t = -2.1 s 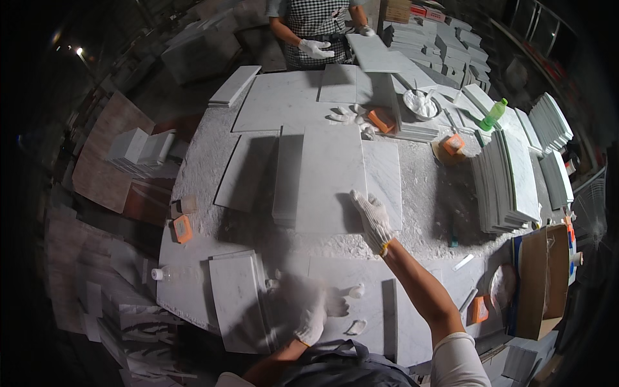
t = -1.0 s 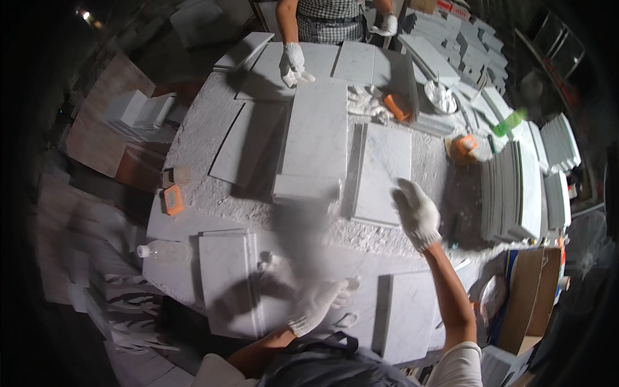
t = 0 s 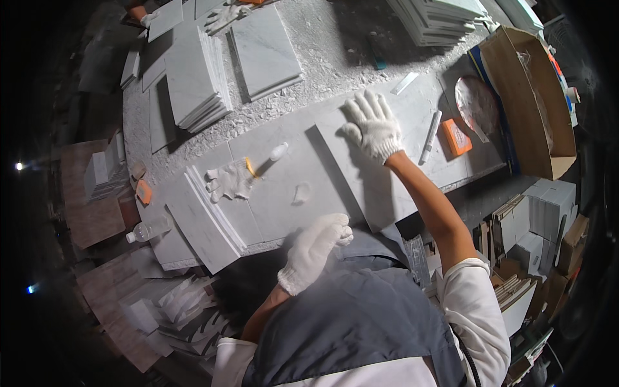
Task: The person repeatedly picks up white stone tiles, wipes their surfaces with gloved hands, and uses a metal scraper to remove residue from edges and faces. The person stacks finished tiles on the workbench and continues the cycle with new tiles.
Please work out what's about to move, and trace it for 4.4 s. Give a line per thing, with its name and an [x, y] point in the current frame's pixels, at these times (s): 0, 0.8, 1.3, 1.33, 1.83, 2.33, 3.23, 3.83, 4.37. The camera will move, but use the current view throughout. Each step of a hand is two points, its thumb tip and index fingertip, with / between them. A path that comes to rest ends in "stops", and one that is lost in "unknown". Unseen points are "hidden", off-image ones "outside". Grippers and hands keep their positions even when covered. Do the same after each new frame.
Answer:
small white folded pad: [302, 193] [302, 193] [302, 193] [302, 193] [302, 193] [302, 193] [302, 193] [338, 169] [374, 145]
left hand: [335, 228]/[345, 221] [346, 211]/[345, 211] [347, 216]/[346, 210] [347, 216]/[346, 209] [352, 211]/[351, 204] [362, 206]/[357, 205] [338, 215]/[327, 207] [316, 209]/[314, 201] [342, 201]/[335, 188]
right hand: [346, 131]/[349, 106] [422, 229]/[428, 215] [404, 235]/[403, 221] [403, 238]/[401, 226] [407, 228]/[406, 216] [410, 204]/[419, 195] [356, 197]/[355, 175] [365, 218]/[366, 190] [383, 157]/[383, 147]

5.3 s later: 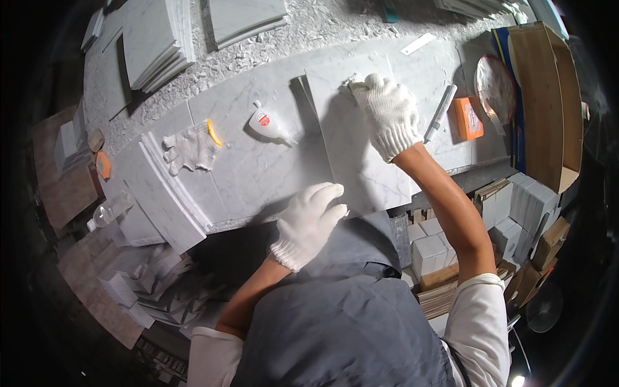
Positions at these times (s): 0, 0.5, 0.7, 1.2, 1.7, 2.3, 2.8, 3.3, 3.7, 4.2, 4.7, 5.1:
white marble tile with grey veins: [358, 134] [359, 132] [360, 135] [360, 134] [358, 133] [361, 136] [364, 134] [305, 91] [255, 68] [224, 57] [202, 46] [179, 33]
small white folded pad: [352, 83] [355, 104] [348, 85] [425, 81] stops
left hand: [340, 210]/[338, 190] [344, 214]/[342, 194] [348, 215]/[344, 195] [332, 203]/[331, 191] [339, 198]/[335, 195] [344, 190]/[336, 194] [341, 187]/[341, 195] [262, 169]/[269, 158] [228, 158]/[223, 134] [212, 145]/[196, 115] [184, 129]/[160, 106] [170, 95]/[141, 91]
right hand: [367, 105]/[365, 89] [362, 115]/[364, 106] [366, 108]/[361, 91] [435, 120]/[430, 93] [413, 192]/[414, 176] [399, 194]/[403, 177] [392, 172]/[388, 169] [350, 144]/[342, 152] [301, 104]/[295, 114] [271, 75]/[264, 89] [264, 80]/[263, 59] [227, 36]/[231, 30]

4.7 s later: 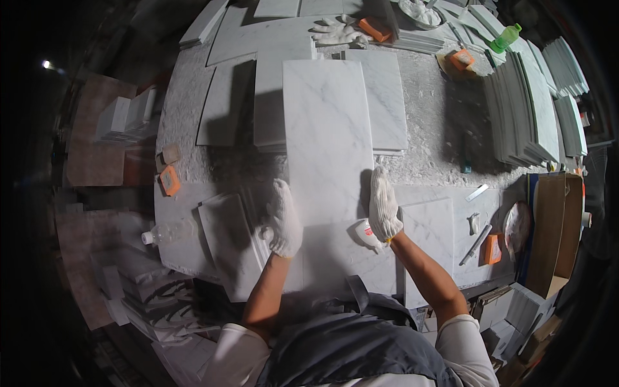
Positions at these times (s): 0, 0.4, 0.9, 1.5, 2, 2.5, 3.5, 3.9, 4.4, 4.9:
white marble tile with grey veins: [328, 138] [314, 116] [296, 87] [287, 84] stops
left hand: [290, 204]/[280, 177] [291, 171]/[258, 148] [245, 123]/[259, 130] [250, 137]/[254, 131] [343, 254]/[343, 232] [380, 304]/[385, 282] [382, 296]/[388, 292] [397, 291]/[396, 290] [400, 292]/[396, 289] [381, 283]/[379, 274]
right hand: [366, 190]/[368, 171] [358, 147]/[357, 138] [334, 89]/[325, 104] [330, 84]/[340, 89] [413, 275]/[428, 257] [422, 217]/[422, 205] [436, 303]/[446, 291] [436, 298]/[443, 286] [433, 298]/[442, 287] [466, 296]/[467, 294]

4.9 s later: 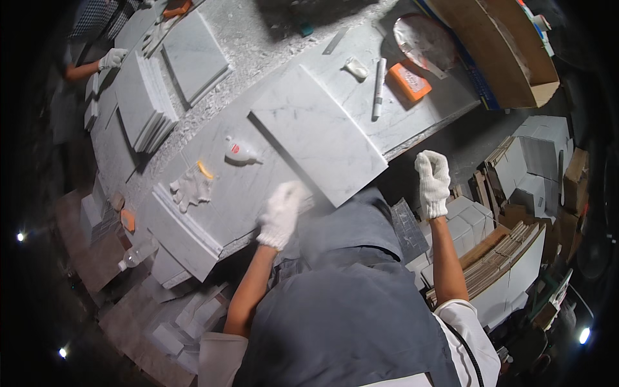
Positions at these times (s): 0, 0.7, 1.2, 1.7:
small white glue bottle with red label: [240, 152] [240, 152] [235, 155] [250, 167]
thin metal scraper blade: [432, 68] [432, 68] [427, 62] [421, 61]
left hand: [297, 192]/[294, 184] [238, 171]/[232, 151] [240, 171]/[234, 152] [251, 173]/[237, 166]
right hand: [422, 155]/[424, 152] [433, 72]/[435, 65] [441, 75]/[440, 69] [433, 71]/[430, 67]

